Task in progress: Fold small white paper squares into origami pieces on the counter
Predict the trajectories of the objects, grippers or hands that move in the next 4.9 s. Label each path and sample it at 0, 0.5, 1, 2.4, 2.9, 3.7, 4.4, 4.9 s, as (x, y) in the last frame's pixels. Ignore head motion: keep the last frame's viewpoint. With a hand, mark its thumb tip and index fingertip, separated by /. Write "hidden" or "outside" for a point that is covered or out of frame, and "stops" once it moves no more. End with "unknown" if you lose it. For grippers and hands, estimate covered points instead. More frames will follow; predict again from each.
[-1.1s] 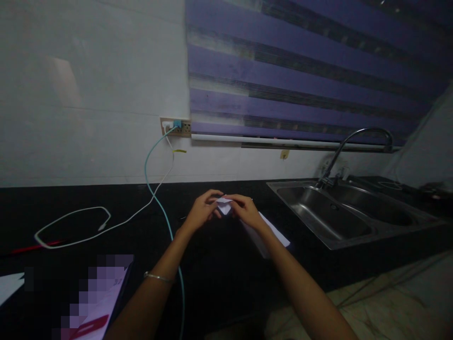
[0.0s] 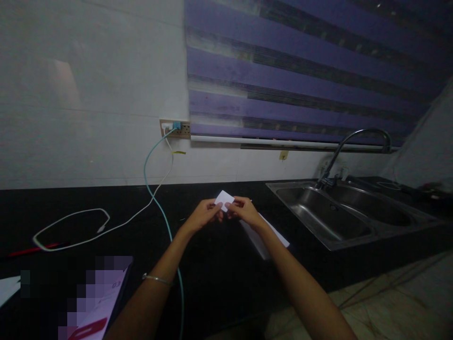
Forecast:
small folded white paper: (224, 200) (225, 202) (224, 205) (219, 205) (219, 215) (220, 212) (222, 205) (223, 207)
left hand: (225, 204)/(224, 214) (222, 205)/(219, 219) (221, 204)/(221, 219) (217, 196)/(216, 212) (223, 205)/(219, 214) (221, 201)/(219, 211) (222, 207)/(224, 207) (227, 213)/(226, 213)
right hand: (226, 204)/(226, 205) (226, 207)/(228, 211) (226, 210)/(228, 214) (222, 211)/(225, 221) (223, 214)/(228, 223) (224, 211)/(229, 221) (228, 205)/(227, 213) (228, 202)/(225, 199)

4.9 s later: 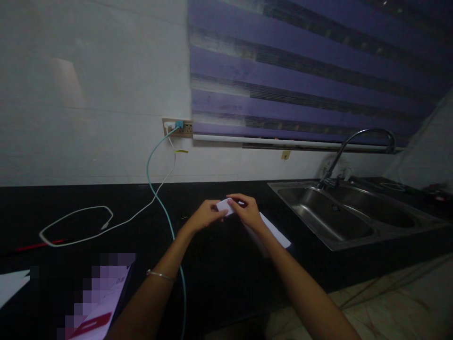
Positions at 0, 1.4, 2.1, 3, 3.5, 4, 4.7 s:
left hand: (229, 212)/(228, 212) (227, 204)/(230, 208) (227, 202)/(227, 209) (230, 203)/(232, 206) (231, 201)/(234, 206) (229, 202)/(227, 196) (224, 204)/(222, 199)
right hand: (230, 201)/(227, 198) (232, 201)/(232, 198) (231, 201)/(237, 201) (233, 200)/(231, 199) stops

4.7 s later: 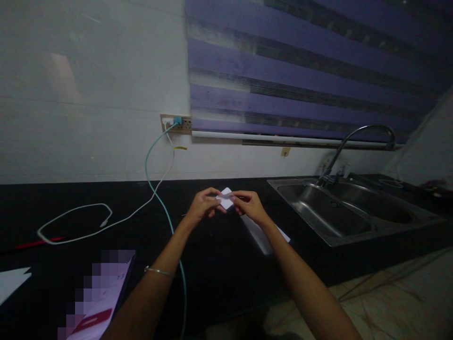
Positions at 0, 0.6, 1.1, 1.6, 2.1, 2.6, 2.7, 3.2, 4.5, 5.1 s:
left hand: (223, 201)/(221, 196) (219, 198)/(219, 199) (227, 198)/(228, 209) (227, 198)/(229, 208) (227, 198)/(229, 208) (226, 197)/(226, 211) (226, 197)/(227, 212) (226, 196)/(226, 208) (224, 196)/(225, 208) (226, 198)/(227, 194)
right hand: (231, 198)/(228, 196) (233, 202)/(227, 200) (232, 202)/(228, 195) (232, 201)/(231, 199) (233, 199)/(229, 197) (229, 201)/(228, 204) (226, 203)/(227, 209) (228, 201)/(228, 206) (224, 206)/(225, 212) (227, 200)/(229, 206)

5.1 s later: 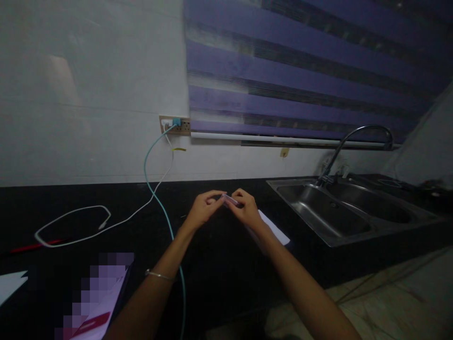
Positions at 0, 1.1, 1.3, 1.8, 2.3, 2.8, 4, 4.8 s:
left hand: (225, 199)/(226, 195) (221, 194)/(218, 195) (221, 194)/(218, 195) (222, 196)/(220, 201) (224, 197)/(222, 202) (223, 197)/(223, 196) (223, 198)/(223, 207) (221, 197)/(220, 205)
right hand: (227, 201)/(228, 207) (231, 199)/(226, 194) (231, 200)/(226, 195) (231, 199)/(228, 200) (229, 204)/(227, 200) (233, 198)/(228, 196) (230, 202)/(229, 199) (228, 200)/(230, 192)

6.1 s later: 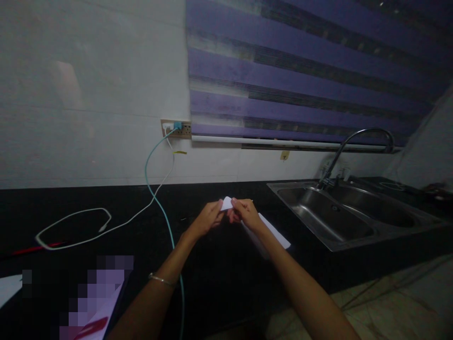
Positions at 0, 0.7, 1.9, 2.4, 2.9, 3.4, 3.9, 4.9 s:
left hand: (224, 201)/(224, 217) (221, 199)/(225, 213) (225, 205)/(232, 202) (226, 205)/(233, 201) (228, 211)/(230, 200) (225, 208)/(220, 209) (222, 200)/(222, 206) (222, 203)/(225, 202)
right hand: (233, 198)/(230, 217) (228, 202)/(228, 194) (223, 207)/(223, 197) (225, 206)/(223, 198) (229, 206)/(226, 198) (227, 207)/(229, 203) (223, 210)/(224, 203) (224, 208)/(223, 201)

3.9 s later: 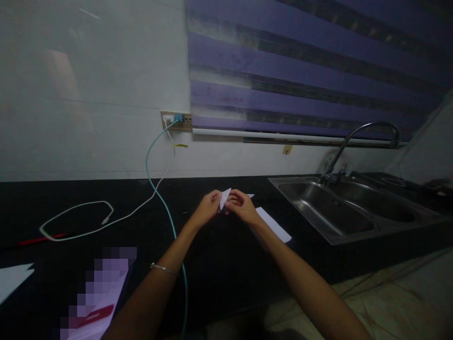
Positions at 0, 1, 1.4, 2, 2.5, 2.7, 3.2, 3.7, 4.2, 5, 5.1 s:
left hand: (224, 194)/(224, 200) (224, 197)/(227, 196) (227, 200)/(226, 194) (228, 201)/(232, 195) (229, 202)/(229, 199) (227, 202)/(227, 196) (230, 198)/(228, 195) (229, 195)/(228, 193) (224, 199)/(227, 195) stops

